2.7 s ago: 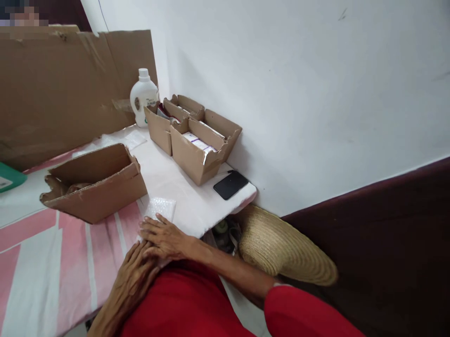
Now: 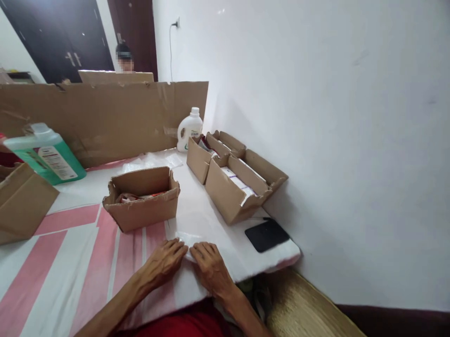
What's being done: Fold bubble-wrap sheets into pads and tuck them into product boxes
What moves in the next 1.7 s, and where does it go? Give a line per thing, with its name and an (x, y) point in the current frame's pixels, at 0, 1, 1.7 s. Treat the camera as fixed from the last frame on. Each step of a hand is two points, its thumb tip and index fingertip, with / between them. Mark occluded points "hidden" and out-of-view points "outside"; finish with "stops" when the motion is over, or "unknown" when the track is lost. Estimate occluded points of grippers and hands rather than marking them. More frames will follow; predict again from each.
small bubble-wrap sheet: (187, 245) (142, 195) (147, 195)
left hand: (178, 255)/(189, 250) (132, 232)/(135, 220) (125, 221)/(128, 208)
right hand: (193, 262)/(188, 252) (153, 201)/(150, 199) (148, 206)/(143, 193)

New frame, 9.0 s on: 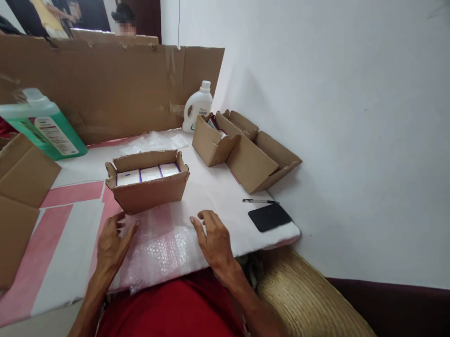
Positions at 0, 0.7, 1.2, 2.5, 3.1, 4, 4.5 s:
clear bubble-wrap sheet: (160, 248) (158, 245) (156, 249) (161, 253) (162, 241) stops
left hand: (136, 221)/(125, 214) (159, 244)/(146, 221) (133, 252)/(118, 229) (125, 282)/(133, 267) (135, 250)/(129, 251) (149, 266)/(144, 239) (133, 262)/(143, 255)
right hand: (192, 218)/(193, 221) (160, 233)/(164, 209) (171, 230)/(180, 205) (200, 253)/(197, 254) (195, 234)/(197, 242) (176, 255)/(186, 222) (158, 259)/(157, 253)

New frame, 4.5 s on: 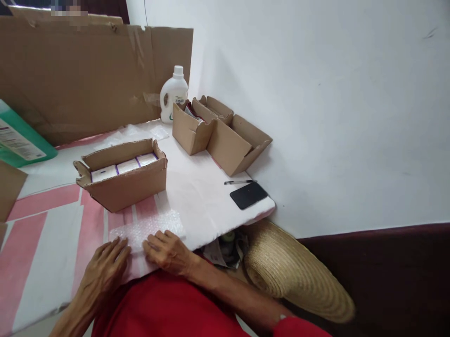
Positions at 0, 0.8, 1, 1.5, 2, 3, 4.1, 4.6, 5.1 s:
cardboard box with white and purple packs: (124, 176) (124, 176) (124, 176) (124, 176) (124, 176) (122, 176) (126, 178) (161, 175) (170, 181)
clear bubble-wrap sheet: (146, 234) (173, 236) (170, 239) (168, 238) (172, 231) (116, 173) (164, 167) stops
left hand: (121, 259)/(131, 250) (161, 246)/(154, 252) (161, 242)/(157, 241) (171, 254)/(178, 237) (164, 249)/(175, 238) (117, 208)/(118, 195) (55, 178)/(55, 168) (135, 198)/(123, 183) (143, 216)/(122, 197)
right hand: (146, 251)/(144, 246) (182, 244)/(183, 253) (181, 234)/(185, 246) (164, 244)/(166, 222) (178, 255)/(179, 217) (128, 180)/(132, 179) (171, 138)/(164, 143) (192, 173)/(188, 163) (199, 181)/(193, 172)

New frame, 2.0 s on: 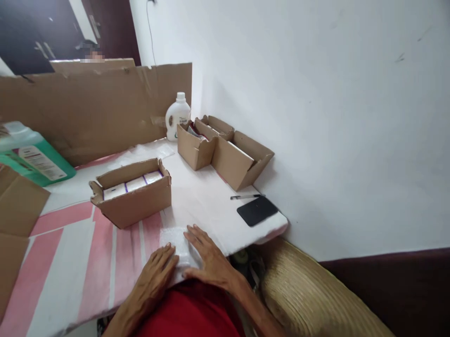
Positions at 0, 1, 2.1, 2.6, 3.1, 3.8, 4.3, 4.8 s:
cardboard box with white and purple packs: (133, 193) (131, 194) (134, 195) (166, 192) (174, 198) (42, 236) (38, 238) (49, 209)
clear bubble-wrap sheet: (177, 249) (125, 190) (167, 186) stops
left hand: (169, 269)/(180, 257) (124, 224)/(126, 211) (75, 197)/(75, 187) (141, 215)/(131, 200) (149, 233)/(130, 213) (76, 260)/(61, 259) unknown
right hand: (183, 276)/(185, 235) (136, 197)/(140, 196) (174, 159)/(169, 162) (195, 190)/(192, 180) (202, 198)/(197, 188) (76, 188)/(73, 197) (63, 181)/(68, 198) (73, 179)/(72, 185)

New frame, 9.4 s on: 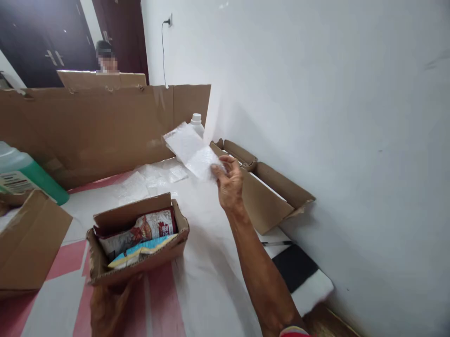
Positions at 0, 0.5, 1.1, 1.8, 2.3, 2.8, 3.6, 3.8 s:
clear bubble-wrap sheet: (193, 153) (229, 302) outside outside outside outside outside outside
left hand: (135, 278)/(119, 255) outside/(91, 325) outside (145, 320)/(145, 299) outside/(157, 306) outside/(127, 303) outside outside
right hand: (211, 166)/(219, 160) (248, 275)/(238, 259) (218, 300)/(178, 332) outside outside/(134, 295) (152, 323)/(162, 276) outside outside

